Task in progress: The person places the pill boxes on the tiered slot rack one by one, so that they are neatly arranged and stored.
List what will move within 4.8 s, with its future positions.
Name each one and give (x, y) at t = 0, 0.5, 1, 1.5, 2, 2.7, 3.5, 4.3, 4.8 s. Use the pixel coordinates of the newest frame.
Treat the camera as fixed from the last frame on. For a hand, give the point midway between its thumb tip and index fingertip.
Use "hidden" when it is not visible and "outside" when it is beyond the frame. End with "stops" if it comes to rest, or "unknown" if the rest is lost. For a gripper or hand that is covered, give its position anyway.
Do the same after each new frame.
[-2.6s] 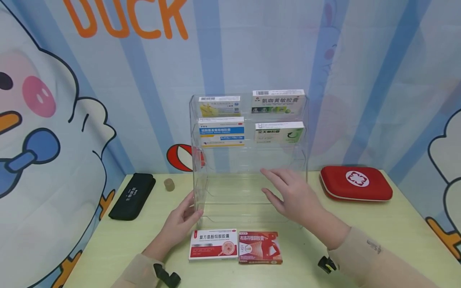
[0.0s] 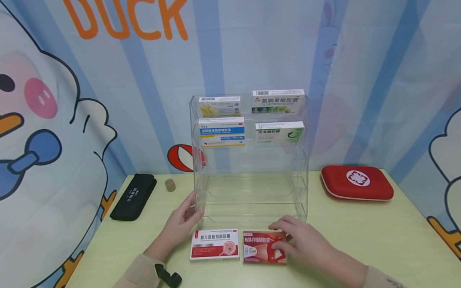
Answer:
red pill box: (264, 247) (263, 220) (250, 179) (239, 157) (232, 155) (225, 161) stops
right hand: (267, 230) (269, 211) (260, 174) (249, 154) (241, 153) (233, 158) (235, 159) (232, 192) (231, 222)

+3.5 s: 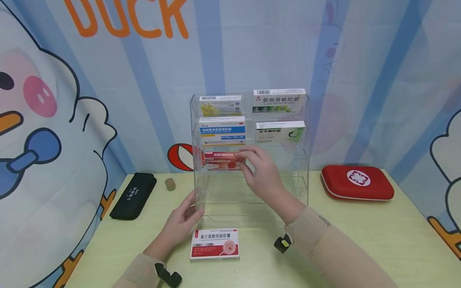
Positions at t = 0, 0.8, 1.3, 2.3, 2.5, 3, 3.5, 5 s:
white pill box with red stripe: (215, 244) (215, 244) (215, 244) (215, 244) (215, 244) (216, 246) (218, 247) (260, 184)
right hand: (235, 158) (232, 192) (232, 221) (231, 234) (231, 234) (232, 236) (232, 235) (277, 181)

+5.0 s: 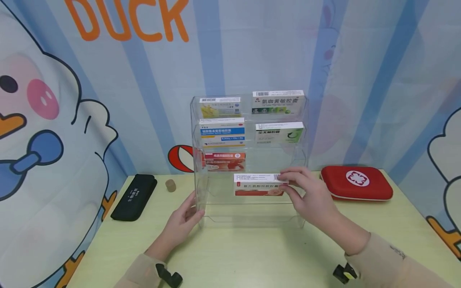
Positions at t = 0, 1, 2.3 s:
white pill box with red stripe: (259, 185) (275, 146) (273, 159)
right hand: (276, 181) (292, 148) (286, 156)

